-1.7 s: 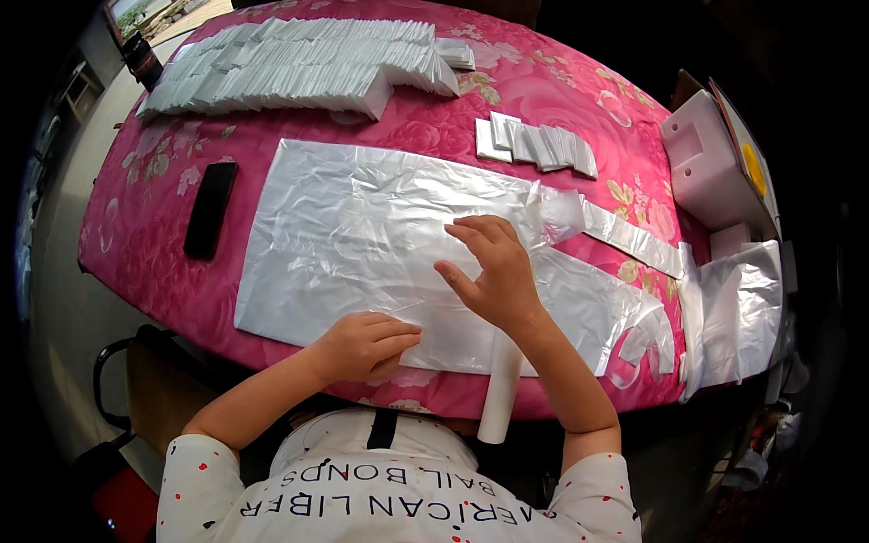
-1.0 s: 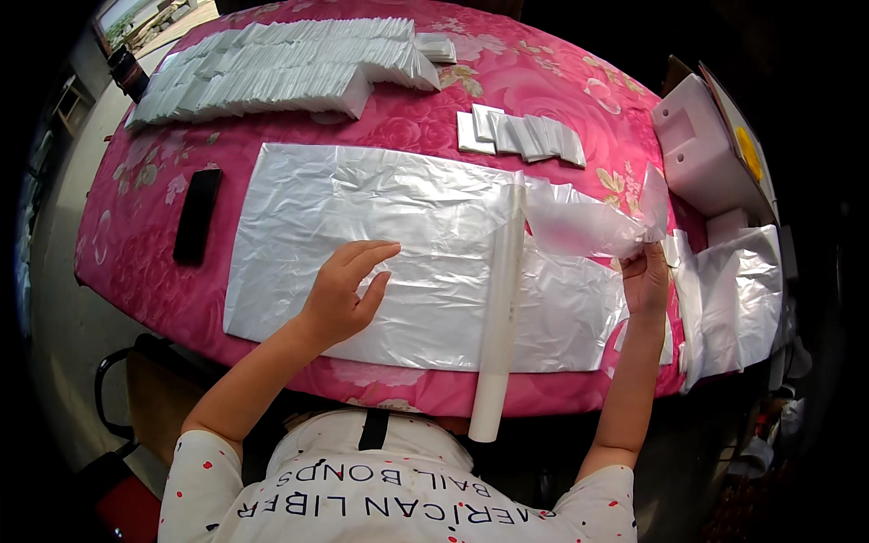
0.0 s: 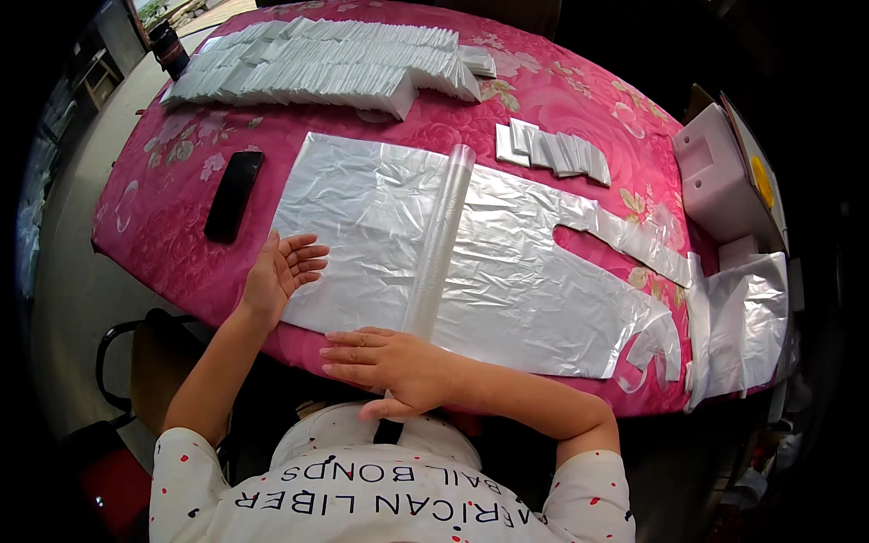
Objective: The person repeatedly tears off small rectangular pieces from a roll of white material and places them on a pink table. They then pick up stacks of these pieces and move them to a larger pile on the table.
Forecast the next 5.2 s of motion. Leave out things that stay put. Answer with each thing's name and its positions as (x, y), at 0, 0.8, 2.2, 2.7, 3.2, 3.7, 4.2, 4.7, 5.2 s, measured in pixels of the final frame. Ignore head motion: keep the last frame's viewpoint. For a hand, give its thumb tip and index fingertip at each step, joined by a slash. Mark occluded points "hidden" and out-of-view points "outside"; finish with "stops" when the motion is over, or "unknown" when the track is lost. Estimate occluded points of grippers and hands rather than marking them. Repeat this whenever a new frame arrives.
white plastic tube: (429, 278) (299, 253) (338, 342) (349, 340) (352, 346) (348, 436) (436, 307) (435, 306) (507, 277)
thin white plastic bag: (394, 242) (325, 228) (363, 303) (375, 301) (389, 301) (520, 268) (465, 265) (455, 261) (441, 276)
left hand: (272, 230)/(315, 240) (300, 369)/(284, 321) (284, 396)/(333, 412) (286, 404)/(336, 415) (292, 412)/(336, 415) (275, 460)/(289, 442) (405, 328)/(421, 302) (406, 403)/(436, 348) (414, 414)/(438, 356)
right hand: (364, 410)/(335, 360) (300, 224)/(334, 177) (406, 235)/(410, 240) (428, 207)/(424, 227) (448, 220)/(453, 230) (585, 203)/(581, 207) (511, 181)/(509, 187) (510, 182)/(513, 171) (518, 299)/(521, 266)

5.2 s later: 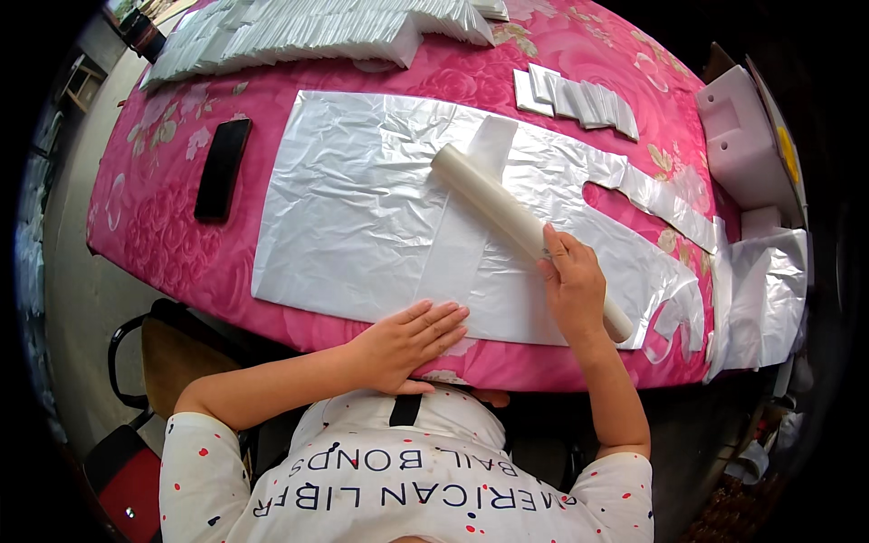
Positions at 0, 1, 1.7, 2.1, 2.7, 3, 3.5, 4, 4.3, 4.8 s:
white plastic tube: (535, 240) (487, 159) stops
thin white plastic bag: (462, 238) (463, 245) (458, 269) (459, 270) (466, 232) (465, 231) (468, 241) (459, 243) (459, 235) (467, 236)
left hand: (438, 391)/(462, 328) (453, 387)/(478, 345) (422, 379)/(436, 361) (433, 341)/(451, 271) (462, 305)/(457, 246) (460, 295)/(456, 238) (440, 285)/(458, 264) (433, 283)/(444, 245) (440, 248)/(415, 199) (484, 294)/(466, 211)
right hand: (547, 265)/(552, 229) (497, 172)/(488, 139) (479, 318)/(452, 292) (482, 296)/(465, 279) (474, 257)/(479, 266) (482, 267)/(494, 226) (489, 259)/(471, 241) (481, 271)/(475, 264) (478, 244)/(482, 256) (476, 249)/(483, 260)

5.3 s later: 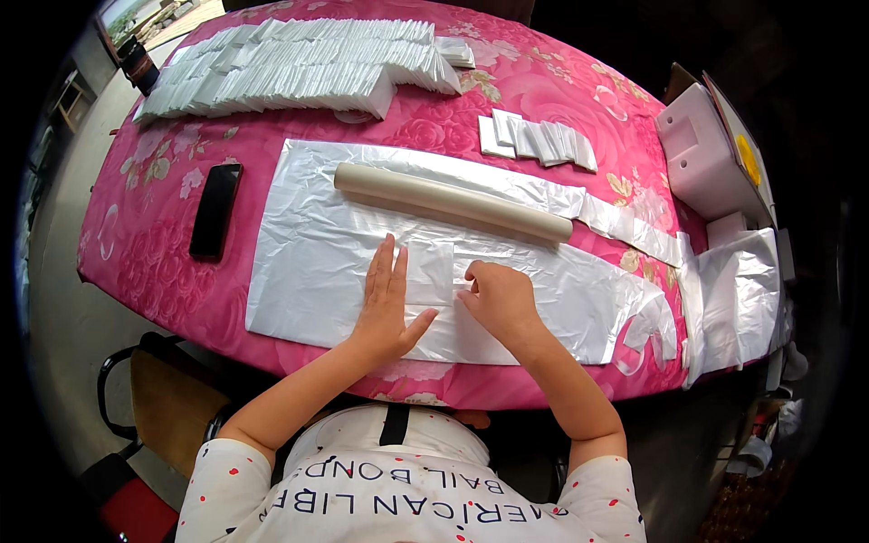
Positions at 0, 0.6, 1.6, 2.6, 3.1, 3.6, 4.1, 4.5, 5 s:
white plastic tube: (455, 202) (455, 202) (455, 202) (476, 290) (500, 296) (511, 304) (512, 306) (515, 306) (521, 306)
thin white plastic bag: (429, 271) hidden (589, 158) (596, 157) stops
thin white plastic bag: (421, 233) (421, 233) (421, 233) (421, 233) (421, 233) (421, 233) (421, 233) (421, 233) (539, 286)
left hand: (433, 313)/(405, 250) (324, 394)/(336, 394) (346, 386)/(357, 374) (479, 344)/(492, 277) (500, 350)/(512, 276) (511, 355)/(525, 304) (512, 354)/(522, 304) (513, 353)/(525, 303) (522, 353)/(535, 303)
right hand: (462, 293)/(472, 280) (307, 402)/(296, 355) (594, 162)/(604, 161) (570, 328)/(590, 298) (660, 326)/(676, 303) (608, 313)/(633, 296) (619, 306)/(634, 286) (655, 318)/(663, 308) (635, 321)/(641, 326)

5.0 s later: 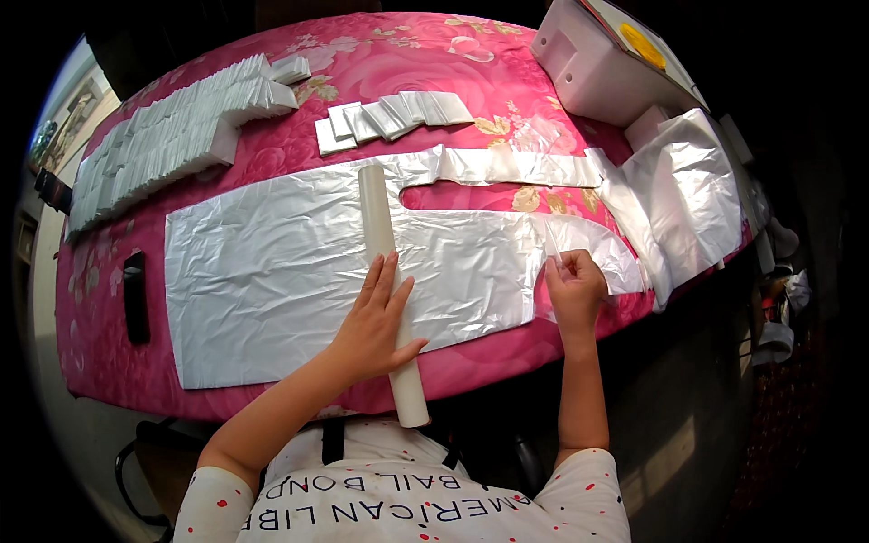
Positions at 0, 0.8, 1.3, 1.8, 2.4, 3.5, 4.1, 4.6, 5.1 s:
thin white plastic bag: (414, 265) (312, 282) (307, 274) (307, 274) (323, 267) (301, 258) (248, 280) (277, 278) (334, 275)
left hand: (420, 339)/(413, 284) (211, 320)/(215, 321) (291, 301)/(299, 270) (380, 308)/(374, 266) (378, 310)/(375, 268) (386, 307)/(378, 264) (366, 348)/(378, 321) (220, 324)/(217, 299) (317, 192)/(343, 195)
right hand: (550, 262)/(561, 266) (403, 406)/(430, 398) (417, 406)/(439, 401) (398, 355)/(430, 356) (424, 154)/(416, 153) (309, 126)/(299, 99) (229, 296)/(230, 273) (307, 293)/(311, 286) (575, 181)/(565, 180)

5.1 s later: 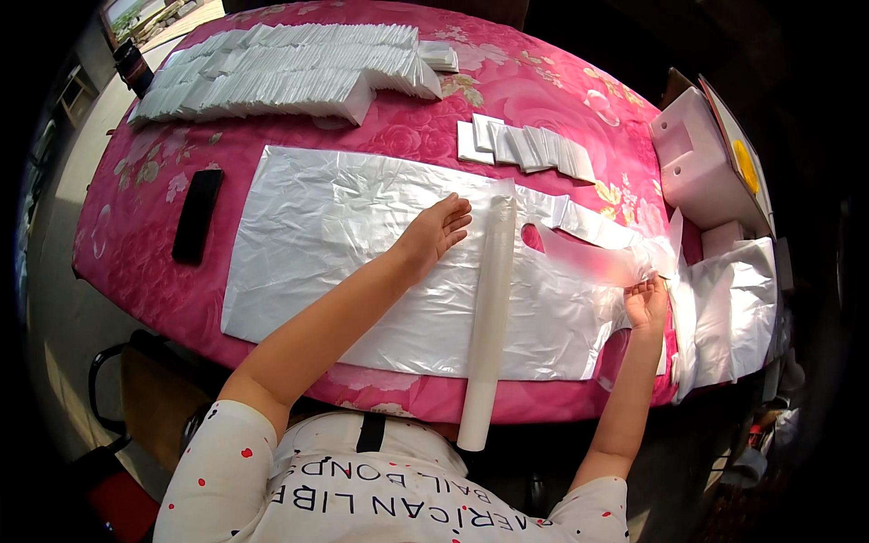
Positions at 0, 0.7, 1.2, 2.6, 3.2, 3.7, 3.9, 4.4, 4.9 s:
white plastic tube: (489, 323) (479, 316) (321, 287) (326, 254) (296, 344) (298, 350) (303, 361) (316, 410) (392, 321)
thin white plastic bag: (414, 271) (410, 271) (309, 254) (344, 225) (316, 301) (317, 310) (327, 321) (493, 252) (411, 282)
left hand: (452, 194)/(466, 205) (369, 228)/(395, 244) (226, 338)/(244, 330) (315, 378)/(287, 329) (267, 408)/(302, 409) (259, 413)/(300, 417) (265, 412)/(306, 417) (266, 452)/(285, 442) (362, 336)/(377, 295)
right hand: (654, 269)/(645, 263) (474, 381)/(477, 329) (335, 324)/(315, 290) (285, 268)/(311, 249) (394, 247)/(391, 243) (352, 237)/(355, 237) (372, 241)/(374, 245) (565, 191)/(566, 192) (458, 202)/(462, 200)

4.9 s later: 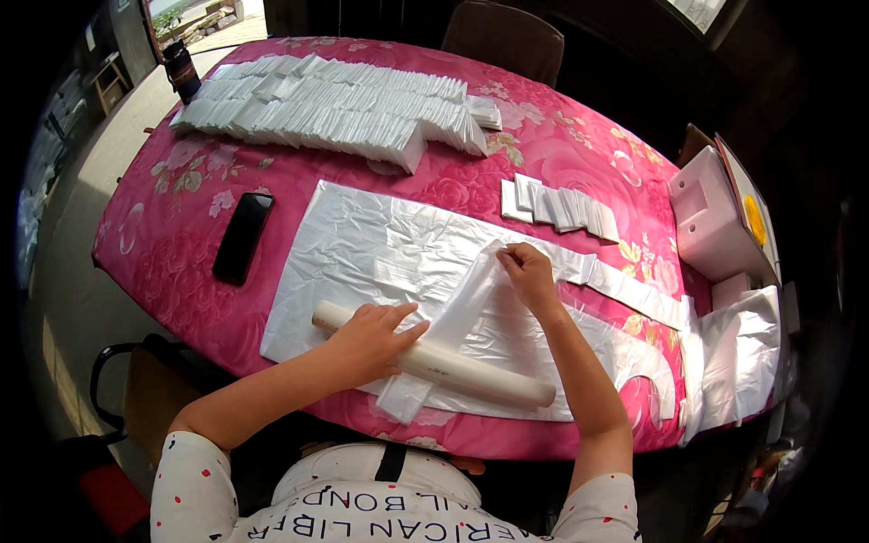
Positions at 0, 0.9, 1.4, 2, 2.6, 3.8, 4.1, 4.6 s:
white plastic tube: (434, 361) (471, 348) (476, 383) (470, 256) stops
thin white plastic bag: (448, 326) (451, 302) (444, 326) (443, 334) (441, 357) (451, 323) (450, 322) (444, 340)
left hand: (404, 374)/(422, 336) (421, 458)/(442, 411) (417, 439)/(446, 419) (421, 445)/(450, 428) (402, 438)/(430, 423) (441, 384)/(447, 334) (433, 363)/(448, 326) (416, 380)/(440, 359)
right hand: (498, 255)/(501, 253) (487, 364)/(488, 333) (501, 397)/(495, 367) (478, 272)/(474, 246) (461, 402)/(438, 373) (459, 348)/(472, 325) (461, 350)/(456, 315) (466, 367)/(448, 351)

